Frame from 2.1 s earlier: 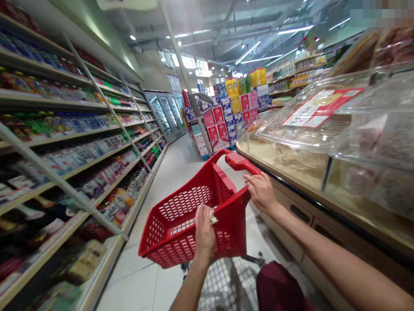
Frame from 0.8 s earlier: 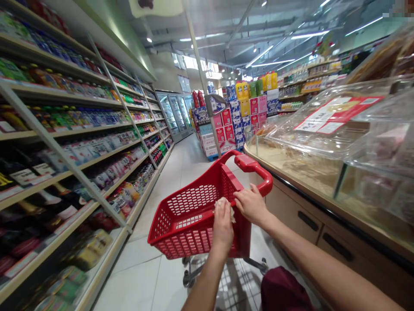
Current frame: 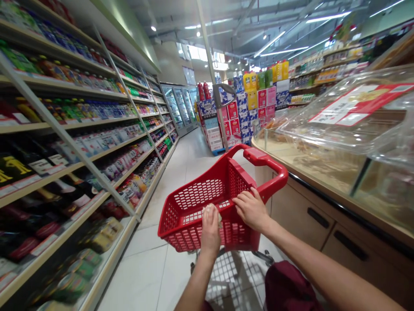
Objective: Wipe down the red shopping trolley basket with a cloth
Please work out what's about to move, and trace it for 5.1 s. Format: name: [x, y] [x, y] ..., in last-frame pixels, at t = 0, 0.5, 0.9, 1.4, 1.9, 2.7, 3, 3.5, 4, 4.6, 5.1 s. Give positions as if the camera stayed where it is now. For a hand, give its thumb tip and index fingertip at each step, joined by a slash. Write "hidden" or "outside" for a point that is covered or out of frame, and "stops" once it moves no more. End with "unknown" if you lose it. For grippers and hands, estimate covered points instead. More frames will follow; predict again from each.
red shopping trolley: [213, 206] [213, 207] [213, 209] [215, 207] [214, 207] [216, 206] [217, 207] [219, 207] [219, 207] [220, 209] [223, 211]
small white cloth: [217, 215] [205, 222] [201, 226] [196, 226] [180, 231] [201, 224] [200, 228] [208, 224] [210, 220] [181, 231] [195, 228]
left hand: [208, 224]/[214, 210] [194, 231]/[201, 216] [189, 236]/[195, 220] [189, 234]/[194, 219] [180, 234]/[183, 220] [194, 231]/[198, 216] [194, 234]/[196, 217] [197, 233]/[203, 217] [200, 227]/[205, 214] [181, 236]/[185, 221] [193, 232]/[196, 219]
right hand: [237, 205]/[234, 202] [237, 207]/[232, 203] [239, 207]/[234, 203] [242, 206]/[236, 202] [241, 207]/[236, 202] [243, 205]/[238, 200] [242, 207]/[237, 201] [244, 207]/[239, 201] [245, 206]/[239, 201] [248, 204]/[243, 201] [251, 205]/[246, 201]

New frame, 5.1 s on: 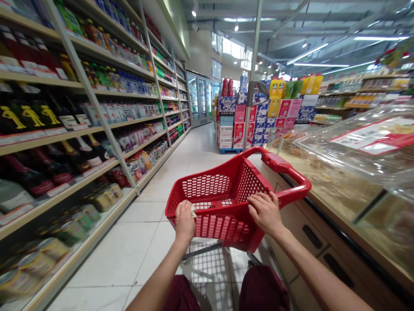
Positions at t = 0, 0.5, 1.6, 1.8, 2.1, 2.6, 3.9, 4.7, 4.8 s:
red shopping trolley: [223, 203] [221, 205] [216, 203] [217, 200] [217, 201] [218, 201] [206, 195] stops
small white cloth: [192, 212] [202, 210] [283, 182] [235, 196] [286, 182] [292, 182] [255, 225] [252, 227] [252, 226]
left hand: [190, 215]/[195, 203] [195, 215]/[201, 202] [201, 209]/[200, 205] [206, 210]/[205, 205] [206, 210]/[206, 207] [207, 210]/[207, 209] [260, 237]/[263, 240] [240, 221]/[241, 219] [241, 220]/[237, 212]
right hand: [251, 204]/[247, 200] [248, 204]/[245, 200] [282, 192]/[275, 182] [249, 202]/[237, 196] [285, 193]/[276, 183] [295, 205]/[287, 194] [266, 229]/[261, 222] [261, 226]/[258, 220] [261, 225]/[258, 220]

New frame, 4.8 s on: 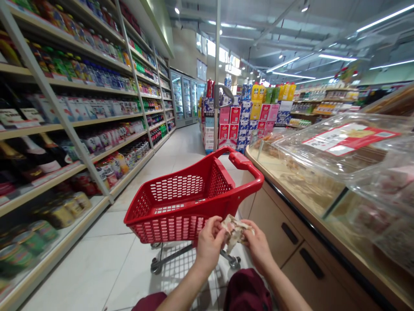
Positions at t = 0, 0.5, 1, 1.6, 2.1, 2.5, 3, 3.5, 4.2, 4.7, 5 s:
red shopping trolley: [188, 202] [188, 202] [188, 202] [188, 202] [185, 203] [186, 202] [188, 205] [192, 204] [196, 206] stops
small white cloth: [234, 232] [231, 226] [227, 236] [232, 221] [233, 211] [227, 216] [233, 219] [237, 198] [218, 202] [232, 192] [233, 193]
left hand: [222, 226]/[219, 218] [229, 243]/[234, 234] [225, 234]/[223, 227] [208, 224]/[209, 218] [177, 220]/[182, 207] [177, 222]/[183, 208] [178, 223]/[185, 207] [180, 224]/[187, 208] [176, 228]/[182, 208] [181, 229]/[186, 208] [185, 230]/[189, 208]
right hand: [242, 230]/[240, 224] [235, 218]/[231, 213] [230, 229]/[228, 223] [240, 219]/[239, 214] [238, 207]/[236, 207] [235, 211]/[231, 208] [239, 212]/[234, 208] [238, 207]/[234, 201] [230, 199]/[222, 196] [241, 191]/[234, 186] [245, 193]/[236, 188]

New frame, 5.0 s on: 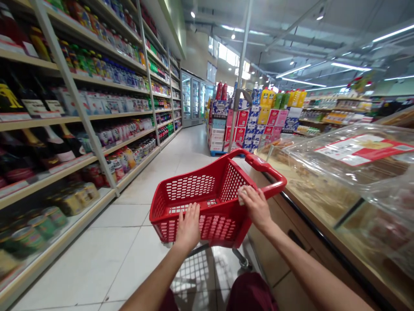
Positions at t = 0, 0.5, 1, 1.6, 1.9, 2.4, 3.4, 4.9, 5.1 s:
red shopping trolley: [209, 203] [211, 202] [211, 203] [214, 201] [215, 200] [214, 201] [210, 197] [206, 193] [207, 193]
small white cloth: [243, 194] [252, 192] [236, 200] [257, 188] [226, 201] [224, 196] [192, 224] [217, 207] [222, 208]
left hand: [194, 226]/[198, 205] [194, 226]/[198, 206] [194, 227]/[198, 206] [182, 233]/[184, 210] [181, 232]/[184, 210] [166, 235]/[167, 214] [161, 228]/[168, 208] [197, 218]/[202, 199] [200, 217]/[204, 198]
right hand: [255, 195]/[247, 189] [254, 198]/[247, 189] [249, 200]/[241, 194] [255, 194]/[252, 185] [238, 201]/[231, 193] [225, 204]/[219, 195] [187, 229]/[184, 226] [219, 215]/[214, 211] [222, 215]/[217, 210]

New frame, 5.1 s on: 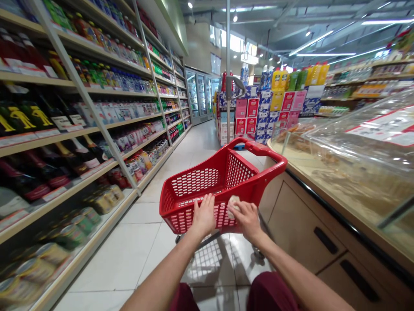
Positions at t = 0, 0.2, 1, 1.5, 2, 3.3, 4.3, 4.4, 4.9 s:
red shopping trolley: [215, 191] [213, 193] [208, 194] [207, 197] [205, 200] [207, 201] [212, 196] [212, 197] [218, 196]
small white cloth: [233, 206] [236, 208] [255, 188] [257, 170] [243, 179] [242, 185] [232, 188] [216, 201] [227, 199]
left hand: [211, 216]/[213, 197] [213, 217]/[215, 196] [215, 216]/[218, 194] [215, 218]/[218, 196] [214, 221]/[217, 198] [210, 225]/[210, 201] [193, 238]/[192, 213] [195, 240]/[196, 214] [189, 251]/[193, 226]
right hand: [234, 213]/[228, 208] [237, 211]/[230, 206] [258, 198]/[251, 193] [257, 175]/[250, 172] [251, 179]/[244, 176] [251, 185]/[240, 181] [236, 191]/[227, 184] [225, 199]/[216, 194] [234, 200]/[225, 193]

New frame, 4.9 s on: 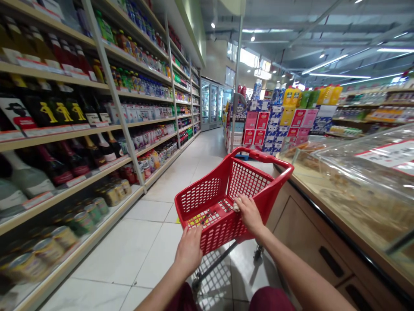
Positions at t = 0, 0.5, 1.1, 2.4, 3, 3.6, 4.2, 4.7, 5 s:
red shopping trolley: [228, 201] [235, 202] [244, 205] [250, 205] [245, 203] [243, 204] [243, 206] [243, 206] [246, 202]
small white cloth: [236, 206] [245, 221] [237, 237] [245, 238] [282, 236] [254, 248] [234, 276] [241, 260] [245, 238]
left hand: [197, 249]/[202, 227] [205, 244]/[209, 223] [221, 247]/[226, 226] [219, 251]/[231, 227] [216, 252]/[229, 227] [215, 253]/[228, 228] [238, 279]/[240, 275] [220, 247]/[224, 236] [233, 241]/[239, 223]
right hand: [243, 207]/[234, 199] [249, 222]/[241, 214] [247, 244]/[237, 230] [251, 251]/[242, 240] [286, 257]/[277, 240] [259, 259]/[248, 247] [234, 287]/[236, 261] [238, 255]/[231, 252] [245, 245]/[238, 240]

